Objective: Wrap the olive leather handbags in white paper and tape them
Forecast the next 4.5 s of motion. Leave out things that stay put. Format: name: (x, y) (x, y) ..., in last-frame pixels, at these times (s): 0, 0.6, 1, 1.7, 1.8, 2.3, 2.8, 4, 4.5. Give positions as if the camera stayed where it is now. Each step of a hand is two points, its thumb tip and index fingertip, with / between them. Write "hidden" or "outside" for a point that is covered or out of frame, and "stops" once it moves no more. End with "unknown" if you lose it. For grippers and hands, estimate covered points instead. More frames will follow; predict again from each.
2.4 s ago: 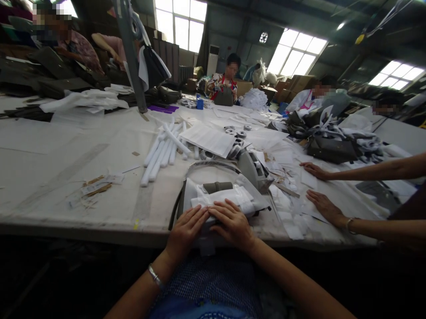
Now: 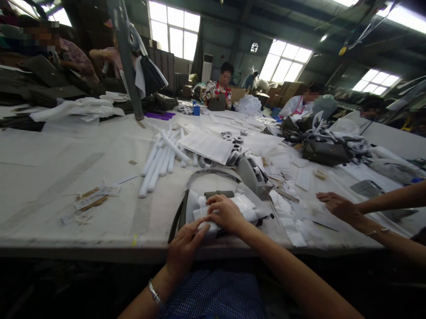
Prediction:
piece of clear tape: hidden hidden (260, 174) (276, 199) (275, 198) (277, 197) (263, 212) (204, 212) (202, 206)
right hand: (206, 218)/(209, 216) (261, 171)/(259, 171) (259, 165)/(258, 167) (276, 196)/(276, 201) (275, 195)/(275, 199) (279, 195)/(279, 200) (267, 217)/(264, 214) (202, 210)/(204, 204) (204, 205)/(200, 197)

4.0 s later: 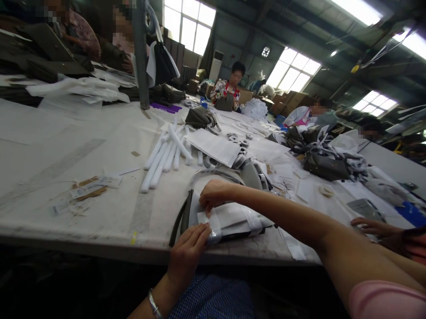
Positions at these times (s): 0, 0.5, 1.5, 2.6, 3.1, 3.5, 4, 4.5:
olive handbag wrapped in white paper: (225, 218) (221, 217) (228, 220) (218, 214) (220, 208) (223, 205) (241, 224) (231, 236)
coiled strap in white wrapping: hidden hidden hidden hidden hidden hidden (292, 206) (252, 185)
left hand: (203, 239)/(211, 229) (203, 238)/(212, 229) (215, 239)/(214, 227) (185, 201)/(176, 185) (170, 194)/(173, 184) (172, 161)/(186, 165) (251, 180)/(236, 180) (252, 175)/(240, 170)
right hand: (206, 213)/(208, 207) (211, 208)/(206, 200) (206, 211)/(205, 195) (264, 213)/(255, 195) unknown

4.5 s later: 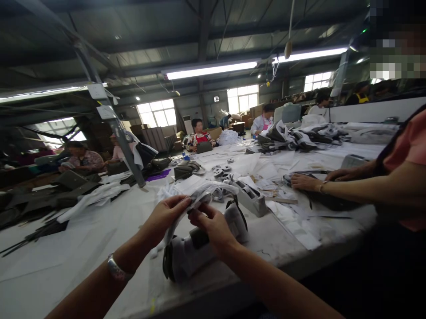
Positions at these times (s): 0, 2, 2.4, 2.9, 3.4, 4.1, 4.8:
olive handbag wrapped in white paper: (200, 246) (214, 228) (209, 236) (207, 242) (205, 241) (202, 241) (207, 240)
coiled strap in white wrapping: (199, 205) (198, 200) (203, 205) (204, 210) (205, 207) (208, 211) hidden
brown cardboard strip: (283, 200) (275, 187) (222, 209) (205, 198) (203, 197) (209, 206) (204, 204)
left hand: (191, 199)/(194, 198) (195, 195)/(192, 195) (201, 194)/(203, 200) (205, 200)/(209, 203) (205, 205)/(207, 203) (207, 204)/(207, 199) (210, 208)/(206, 206)
right hand: (193, 210)/(191, 203) (283, 196)/(281, 198) (234, 221)/(229, 221) (208, 208)/(205, 206) (208, 201)/(206, 206) (215, 212)/(212, 209) (212, 204)/(210, 213)

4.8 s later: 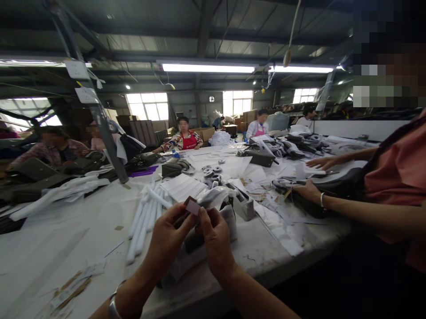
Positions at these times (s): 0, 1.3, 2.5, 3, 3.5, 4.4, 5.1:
olive handbag wrapped in white paper: (193, 248) (189, 250) (190, 244) (197, 238) (204, 234) (195, 242) (197, 233)
coiled strap in white wrapping: hidden hidden hidden hidden hidden (182, 214) (171, 214)
brown cardboard strip: (193, 207) (185, 207) (186, 205) (187, 203) (188, 204) (186, 207) (181, 208)
left hand: (199, 212)/(195, 210) (188, 208)/(186, 213) (179, 210)/(183, 200) (186, 208)/(186, 199) (190, 218)/(191, 198) (187, 217)/(184, 199) (182, 214)/(175, 198)
right hand: (202, 208)/(199, 218) (193, 211)/(194, 218) (189, 208)/(189, 215) (190, 209)/(190, 211) (193, 207)/(193, 213) (193, 210)/(187, 210) (242, 194)/(244, 199)

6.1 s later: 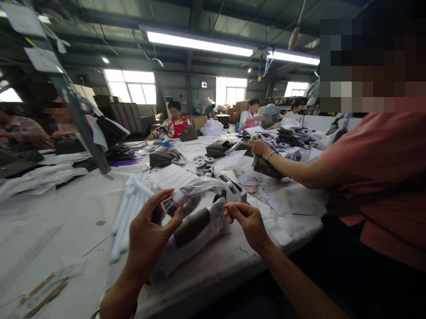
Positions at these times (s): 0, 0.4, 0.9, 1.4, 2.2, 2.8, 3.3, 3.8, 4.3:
olive handbag wrapped in white paper: (192, 235) (182, 242) (182, 244) (186, 242) (186, 242) (188, 236) stops
coiled strap in white wrapping: (180, 207) (171, 212) (171, 218) (171, 220) (171, 236) hidden hidden hidden hidden
brown cardboard strip: (178, 198) (180, 199) (182, 203) (183, 206) (182, 209) (197, 205) stops
brown hang tag with string: (60, 276) (60, 276) (60, 276) (60, 276) (60, 276) (60, 276) (53, 281) (62, 224) (177, 236)
piece of clear tape: (223, 208) (181, 205) (183, 208) (185, 209) hidden hidden hidden hidden hidden
left hand: (181, 207)/(171, 192) (180, 211)/(172, 194) (182, 217)/(172, 199) (183, 221)/(175, 204) (183, 231)/(178, 212) (78, 264)/(84, 254) (59, 261)/(56, 260) (61, 208)/(61, 213) (186, 205)/(184, 209)
right hand: (230, 207)/(224, 208) (183, 206)/(186, 219) (187, 213)/(179, 210) (187, 210)/(182, 212) (183, 213)/(185, 218) (208, 226)/(208, 214) (213, 245)/(210, 237) (197, 247)/(192, 241) (190, 226)/(191, 188)

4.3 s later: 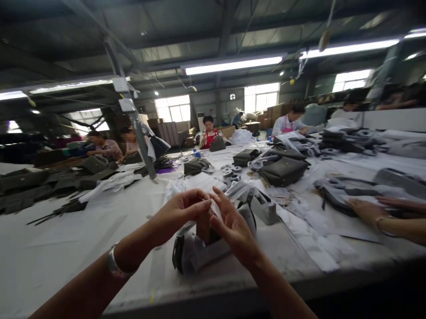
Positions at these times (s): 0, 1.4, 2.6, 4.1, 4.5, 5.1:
brown hang tag with string: (204, 225) (288, 266) (287, 236) (280, 238) (288, 257) (237, 265)
left hand: (210, 201)/(209, 206) (288, 233)/(280, 242) (262, 189)/(267, 198) (265, 194)/(273, 207) (265, 196)/(271, 210) (217, 199)/(222, 211)
right hand: (213, 218)/(215, 190) (311, 223)/(297, 211) (287, 233)/(277, 216) (275, 239)/(272, 234) (290, 244)/(269, 222) (238, 232)/(231, 230)

